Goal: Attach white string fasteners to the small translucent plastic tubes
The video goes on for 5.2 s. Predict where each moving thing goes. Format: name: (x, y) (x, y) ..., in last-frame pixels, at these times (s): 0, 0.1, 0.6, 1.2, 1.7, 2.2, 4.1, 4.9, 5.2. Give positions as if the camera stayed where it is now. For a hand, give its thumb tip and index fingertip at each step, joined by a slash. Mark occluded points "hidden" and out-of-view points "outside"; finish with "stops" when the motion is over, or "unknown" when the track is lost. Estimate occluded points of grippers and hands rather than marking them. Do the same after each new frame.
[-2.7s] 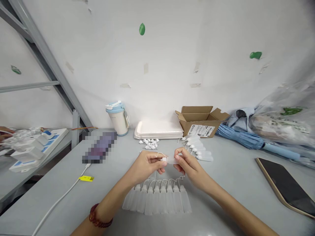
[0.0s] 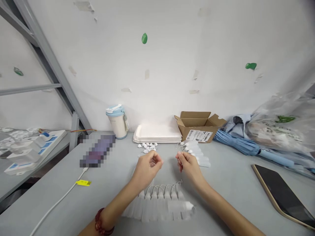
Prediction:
small translucent plastic tube: (180, 206) (180, 206) (181, 212) (166, 161) (166, 162) (169, 167) hidden hidden hidden
left hand: (162, 162)/(160, 164) (161, 159)/(158, 161) (190, 233)/(176, 210) (168, 161)/(170, 170) (164, 158)/(165, 168) (167, 162)/(165, 176) (146, 147)/(148, 148) (136, 150)/(141, 148) (135, 151)/(139, 148)
right hand: (178, 150)/(178, 160) (182, 147)/(182, 155) (180, 150)/(181, 159) (181, 153)/(172, 161) (171, 166)/(165, 161) (173, 162)/(169, 172) (166, 201)/(157, 197) (154, 179)/(148, 181) (155, 179)/(149, 181)

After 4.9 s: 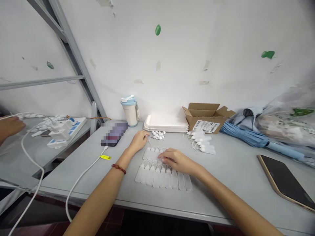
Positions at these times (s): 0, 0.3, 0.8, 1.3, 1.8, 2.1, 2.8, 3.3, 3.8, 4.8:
small translucent plastic tube: (161, 155) (162, 155) (168, 151) (170, 141) (168, 147) (169, 147) (171, 144) (172, 144) (172, 144) (172, 141)
small white fastener cap: hidden hidden hidden (161, 137) (165, 141) (166, 141) (166, 143) (167, 143) hidden hidden
left hand: (146, 137)/(151, 136) (146, 137)/(149, 136) (149, 135)/(150, 135) (162, 137)/(162, 137) (164, 139)/(166, 137) (165, 140)/(165, 137) (167, 144)/(167, 139) (168, 142)/(168, 140) (170, 141)/(167, 147) (167, 141)/(167, 140)
right hand: (163, 159)/(157, 160) (164, 159)/(158, 161) (167, 152)/(164, 154) (170, 147)/(167, 148) (172, 156)/(168, 155) (174, 150)/(173, 151) (174, 140)/(175, 145) (175, 138)/(174, 144) (175, 137)/(174, 143) (174, 142)/(171, 139)

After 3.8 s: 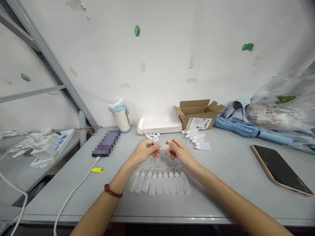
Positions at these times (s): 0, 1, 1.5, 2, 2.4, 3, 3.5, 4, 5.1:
small translucent plastic tube: (165, 147) (165, 143) (165, 143) (165, 144) (165, 143) (164, 143) (166, 145) (182, 132) (198, 133)
left hand: (163, 145)/(160, 150) (160, 144)/(160, 143) (160, 142)/(161, 143) (162, 142)/(161, 149) (163, 143)/(163, 145) (159, 139)/(160, 152) (162, 146)/(161, 155) (153, 140)/(153, 145) (148, 145)/(153, 143)
right hand: (167, 140)/(168, 145) (167, 144)/(164, 141) (167, 144)/(165, 141) (168, 142)/(166, 144) (169, 141)/(166, 141) (168, 142)/(164, 142) (170, 141)/(168, 145) (187, 131)/(185, 132) (195, 134)/(193, 129)

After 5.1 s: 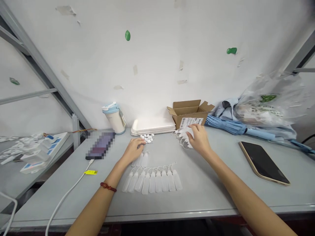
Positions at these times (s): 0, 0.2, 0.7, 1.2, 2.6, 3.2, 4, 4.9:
small translucent plastic tube: (145, 160) (145, 160) (145, 160) (160, 150) (159, 148) (161, 149) (163, 146) (162, 145)
small white fastener cap: hidden hidden hidden (147, 141) (156, 148) (155, 147) (156, 147) hidden
left hand: (142, 145)/(147, 144) (143, 144)/(148, 145) (145, 141)/(148, 145) (148, 141)/(151, 145) (156, 147)/(157, 147) (157, 148)/(157, 146) (158, 147)/(158, 146) (158, 146)/(159, 151)
right hand: (187, 133)/(185, 128) (165, 147)/(160, 144) (148, 160)/(146, 165) (159, 153)/(157, 153) (162, 147)/(162, 148) (161, 142)/(164, 143) (159, 146)/(160, 147) (160, 144)/(161, 146)

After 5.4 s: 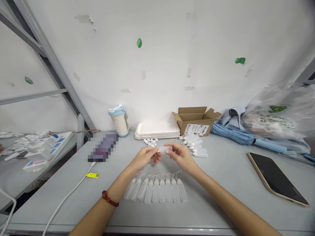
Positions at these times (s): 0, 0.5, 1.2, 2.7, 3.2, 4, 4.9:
small translucent plastic tube: (165, 149) (165, 152) (165, 152) (164, 153) (165, 147) (192, 133) hidden
left hand: (160, 147)/(162, 156) (162, 153)/(163, 158) (162, 150)/(163, 158) (161, 149)/(161, 160) (154, 144)/(156, 149) (151, 148)/(156, 148) (152, 151)/(158, 153)
right hand: (166, 150)/(164, 147) (167, 149)/(166, 154) (168, 148)/(167, 153) (166, 149)/(169, 157) (170, 144)/(170, 149) (193, 133)/(191, 130) (163, 158)/(156, 158)

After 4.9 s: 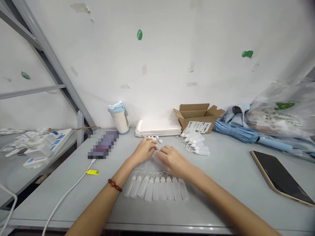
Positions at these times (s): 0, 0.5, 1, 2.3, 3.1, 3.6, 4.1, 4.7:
small translucent plastic tube: (144, 165) (144, 165) (142, 164) (161, 152) (168, 153) stops
small white fastener cap: hidden (153, 142) (146, 139) (158, 146) (163, 149) (162, 152) stops
left hand: (153, 149)/(159, 151) (153, 144)/(154, 142) (149, 139)/(149, 136) (159, 145)/(159, 143) (162, 150)/(160, 147) (163, 149)/(162, 158) (164, 150)/(165, 155) (165, 155)/(165, 159)
right hand: (163, 157)/(157, 156) (158, 163)/(151, 164) (147, 167)/(142, 169) (164, 162)/(165, 164) (172, 150)/(172, 152) (171, 152)/(171, 154) (172, 151)/(172, 153) (172, 150)/(174, 153)

